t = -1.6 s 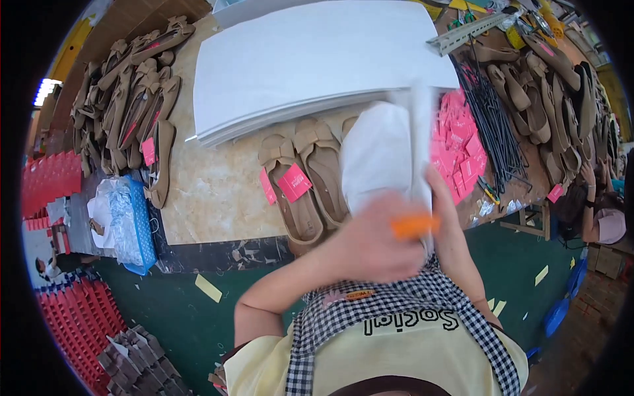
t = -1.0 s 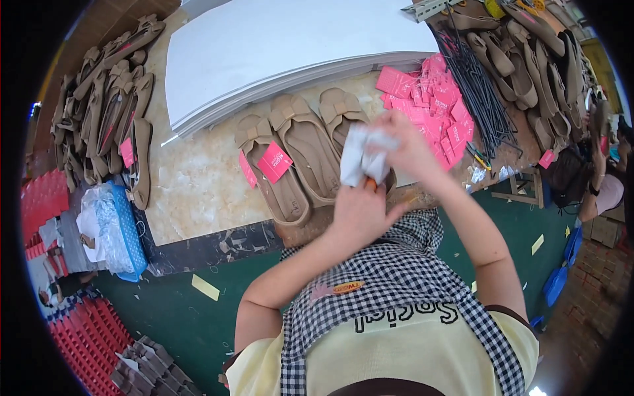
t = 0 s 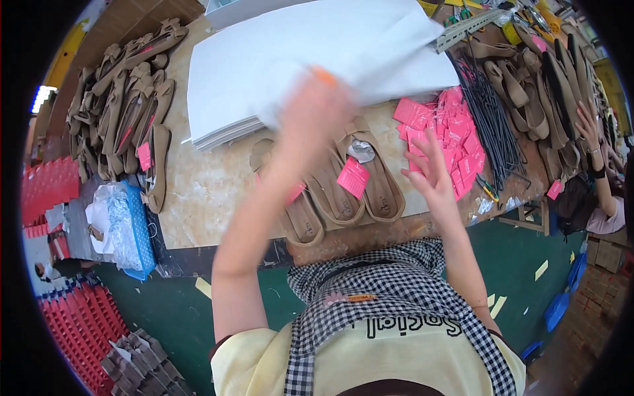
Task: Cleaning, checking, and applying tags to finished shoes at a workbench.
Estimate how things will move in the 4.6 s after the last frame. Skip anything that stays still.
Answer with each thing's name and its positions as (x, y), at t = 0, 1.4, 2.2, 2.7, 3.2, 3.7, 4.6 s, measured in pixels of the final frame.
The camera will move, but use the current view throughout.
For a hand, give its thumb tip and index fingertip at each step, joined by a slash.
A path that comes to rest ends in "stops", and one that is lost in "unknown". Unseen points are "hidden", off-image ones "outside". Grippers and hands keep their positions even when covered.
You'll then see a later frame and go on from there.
tan bow flat shoe: (292, 201) (292, 201) (292, 201) (280, 198) (285, 196) (278, 196) (280, 189)
tan bow flat shoe: (332, 186) (304, 156) (318, 173) stops
white tissue paper sheet: (332, 64) (314, 156) stops
white tissue paper sheet: hidden (303, 66) (288, 216) (275, 189) (268, 175) (268, 174) (271, 163)
black plastic shoe stick: hidden hidden hidden hidden hidden (486, 147) (494, 131)
left hand: (344, 123)/(342, 108) (354, 175)/(336, 173) (298, 212)/(291, 200) (338, 237)/(329, 235) (331, 236)/(322, 231) (264, 218)/(300, 196) (256, 210)/(299, 186)
right hand: (413, 165)/(412, 140) (317, 153)/(311, 123) (328, 216)/(314, 181) (279, 191)/(275, 187) (273, 171)/(264, 149) (481, 150)/(484, 150) (498, 126)/(495, 126)

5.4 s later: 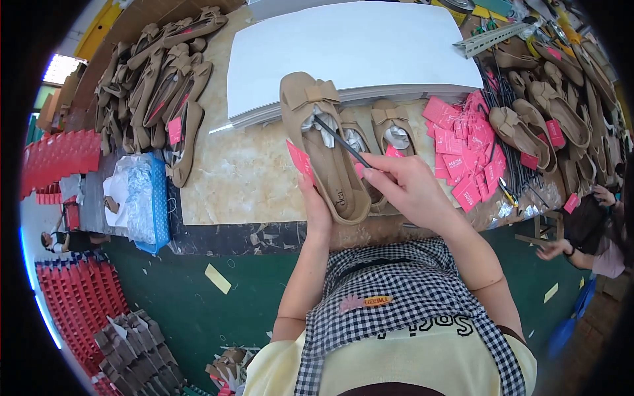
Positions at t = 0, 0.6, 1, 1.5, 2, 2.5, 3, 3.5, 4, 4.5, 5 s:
tan bow flat shoe: (323, 148) (288, 173) (255, 186) stops
tan bow flat shoe: (359, 156) (359, 156) (357, 157) (337, 164) (327, 180) (326, 179) (337, 173) (331, 155) (332, 150) (331, 155) (330, 157)
tan bow flat shoe: (517, 137) (517, 137) (519, 138) (543, 160) stops
white tissue paper sheet: (353, 141) (353, 141) (353, 138) (343, 150) (331, 165) (330, 160) (351, 150) (333, 135) (331, 130) (321, 136) (318, 130)
white tissue paper sheet: (320, 126) (276, 147) hidden hidden hidden hidden hidden hidden hidden hidden hidden
black plastic shoe stick: (343, 143) (288, 180) (251, 193) stops
black plastic shoe stick: hidden hidden hidden hidden hidden hidden (517, 145) (494, 134) (362, 160) (343, 147) (346, 142)
bunch of black plastic sticks: hidden hidden (498, 84) (498, 84) (488, 78) (538, 73) (510, 115) hidden hidden hidden hidden
left hand: (294, 168)/(324, 148) (270, 183)/(278, 167) (321, 173)/(306, 159) (306, 174)/(328, 165) (290, 199)/(318, 193) (289, 192)/(318, 187) (292, 183)/(334, 169) (295, 179)/(321, 164) (316, 178)/(330, 158) (309, 186)/(324, 157) (302, 192)/(330, 164)
right hand: (370, 174)/(363, 161) (435, 154)/(427, 130) (534, 138)/(537, 135) (549, 173)/(554, 181) (480, 85)/(486, 85) (531, 77)/(532, 74) (514, 166)/(516, 168) (488, 183)/(492, 185) (387, 196)/(377, 176) (364, 169)/(357, 155) (360, 160)/(360, 143)

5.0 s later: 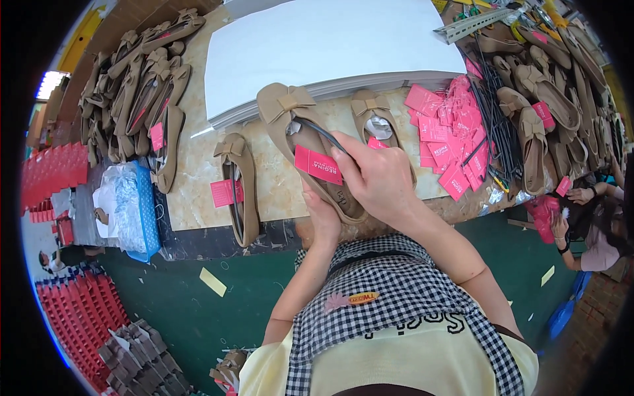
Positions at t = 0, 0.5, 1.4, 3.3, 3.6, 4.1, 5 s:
tan bow flat shoe: (310, 153) (264, 181) (268, 188) hidden hidden hidden hidden
tan bow flat shoe: (378, 137) (378, 137) (319, 147) hidden hidden hidden hidden
tan bow flat shoe: (533, 148) (533, 148) (533, 148) (533, 148) (531, 152) (444, 131) (298, 178)
tan bow flat shoe: hidden hidden hidden hidden (518, 108) (523, 112) (344, 168)
white tissue paper sheet: (377, 127) (377, 127) (312, 126) hidden hidden hidden hidden
black plastic shoe stick: (325, 137) (303, 159) (267, 198) hidden hidden hidden hidden
black plastic shoe stick: hidden (487, 112) (371, 154) hidden hidden hidden hidden
left hand: (284, 190)/(311, 160) (274, 184)/(259, 166) (308, 172)/(320, 159) (128, 67)/(123, 48) (386, 167)/(404, 143) (458, 150)/(451, 129) (302, 184)/(272, 171)
right hand: (337, 155)/(337, 137) (483, 136)/(487, 131) (401, 195)/(394, 161) (437, 186)/(432, 175) (542, 160)/(547, 156) (522, 122)/(529, 110) (375, 149)/(371, 126)

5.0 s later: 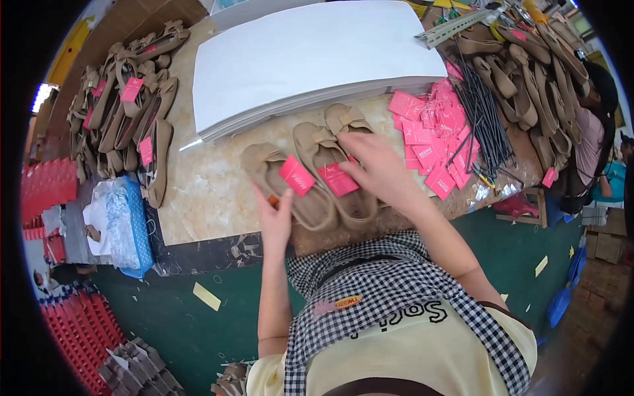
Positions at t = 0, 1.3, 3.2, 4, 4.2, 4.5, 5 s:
tan bow flat shoe: (335, 174) (329, 154) (338, 171) (345, 172) stops
tan bow flat shoe: (352, 129) (379, 150) stops
white tissue paper sheet: (312, 54) (418, 135) (373, 137) stops
white tissue paper sheet: hidden (326, 63) (344, 192) (333, 152) stops
white tissue paper sheet: hidden hidden (312, 61) (312, 61) (304, 56) (370, 172) (301, 144)
left hand: (293, 191)/(263, 179) (386, 173)/(376, 143) (383, 238)/(365, 207) (342, 89)/(326, 67) (306, 57)/(302, 41) (384, 192)/(385, 173) (326, 205)/(310, 183)
right hand: (364, 154)/(359, 133) (407, 161)/(402, 133) (354, 183)/(347, 176) (357, 161)/(350, 135) (380, 176)/(376, 147) (397, 153)/(373, 147) (314, 168)/(304, 144)

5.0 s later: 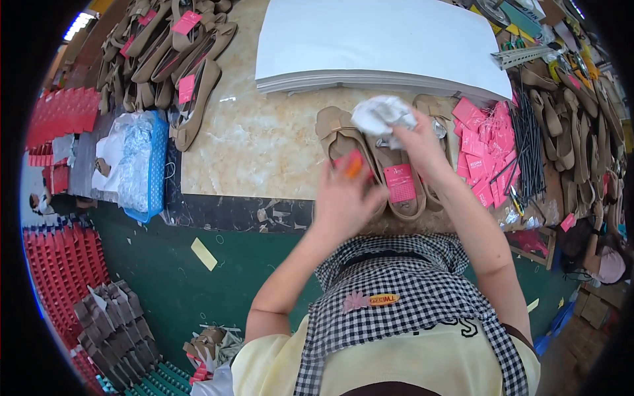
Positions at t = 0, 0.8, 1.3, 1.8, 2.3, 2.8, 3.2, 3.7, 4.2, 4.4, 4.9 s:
tan bow flat shoe: (347, 158) (346, 158) (350, 137) (360, 118) (355, 130) (348, 131) (271, 167) stops
tan bow flat shoe: (398, 173) (398, 173) (398, 173) (398, 173) (398, 173) (398, 173) (394, 158) (373, 120) (366, 115) (327, 154) (305, 161)
tan bow flat shoe: (436, 144) (436, 144) (436, 144) (436, 144) (436, 144) (436, 144) (436, 144) (436, 144) (436, 144) (436, 144) (422, 158)
white tissue paper sheet: (438, 128) (438, 128) (438, 128) (438, 128) (438, 128) (438, 128) (438, 128) (438, 128) (438, 128) (438, 128) (420, 139)
white tissue paper sheet: (390, 144) (390, 144) (390, 144) (390, 144) (390, 144) (390, 144) (391, 134) (377, 89) hidden hidden hidden
white tissue paper sheet: (383, 117) (345, 140) (371, 109) (374, 86) (360, 95) hidden hidden hidden hidden hidden hidden
black plastic shoe stick: hidden hidden (521, 156) (387, 135) (358, 109) (324, 131) (265, 174) stops
black plastic shoe stick: hidden hidden hidden hidden hidden hidden (521, 131) (404, 130) (391, 116) (323, 163) (305, 170)
left hand: (374, 189)/(360, 162) (383, 223)/(375, 196) (319, 144)/(364, 143) (322, 128)/(355, 121) (330, 154)/(358, 134) (316, 154)/(341, 141) (360, 167)/(347, 146) (345, 134)/(365, 131) (346, 153)/(364, 139) (312, 152)/(313, 145) (394, 162)/(380, 136)
right hand: (372, 148)/(365, 121) (342, 137)/(343, 109) (510, 156)/(512, 163) (431, 166)/(423, 146) (390, 131)/(389, 116) (382, 157)/(379, 133) (520, 149)/(522, 152) (428, 176)/(420, 149) (402, 150)/(407, 128) (484, 151)/(483, 139) (540, 154)/(533, 150)

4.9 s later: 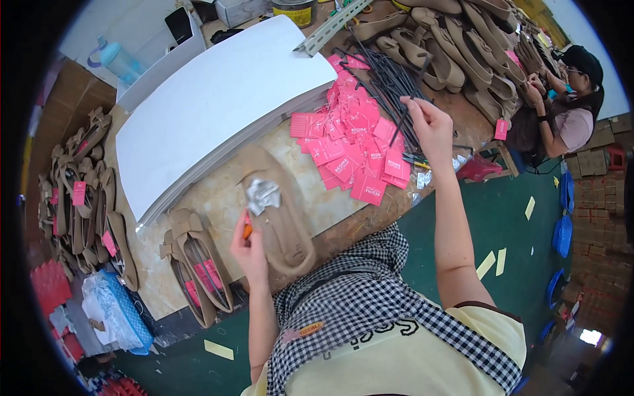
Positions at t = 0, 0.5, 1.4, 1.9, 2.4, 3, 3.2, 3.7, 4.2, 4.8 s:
tan bow flat shoe: (186, 280) (186, 280) (186, 280) (159, 296) hidden hidden hidden hidden hidden hidden
tan bow flat shoe: (203, 260) (203, 260) (203, 260) (167, 279) hidden hidden hidden hidden hidden hidden
tan bow flat shoe: (274, 210) (213, 221) (231, 237) (183, 276) hidden hidden hidden hidden hidden hidden
tan bow flat shoe: hidden hidden hidden hidden hidden outside (329, 64) (229, 238) (233, 282) (223, 253)
tan bow flat shoe: hidden hidden hidden hidden hidden hidden hidden (369, 14) (242, 234) (242, 234)
tan bow flat shoe: hidden hidden hidden hidden hidden hidden hidden (408, 11) (285, 176) (272, 201)
white tissue paper sheet: (263, 195) (199, 206) (225, 216) (183, 264) hidden hidden hidden hidden hidden hidden
white tissue paper sheet: hidden hidden hidden hidden hidden hidden hidden hidden (185, 131) (195, 116)
black plastic shoe stick: (409, 102) (246, 204) (241, 234) hidden hidden hidden hidden hidden hidden hidden
left hand: (264, 222)/(246, 203) (215, 241)/(234, 217) (253, 247)/(243, 228) (186, 279)/(176, 270) (84, 212)/(73, 207) (320, 135)/(300, 85) (336, 80)/(311, 67) (212, 247)/(228, 238) (236, 290)/(215, 283) (191, 117)/(182, 108)
right hand: (408, 105)/(401, 106) (283, 228)/(265, 202) (256, 240)/(244, 229) (307, 199)/(297, 193) (383, 165)/(379, 158) outside (423, 45)/(422, 20) (412, 65)/(427, 59) (306, 227)/(302, 220) (315, 245)/(299, 222)

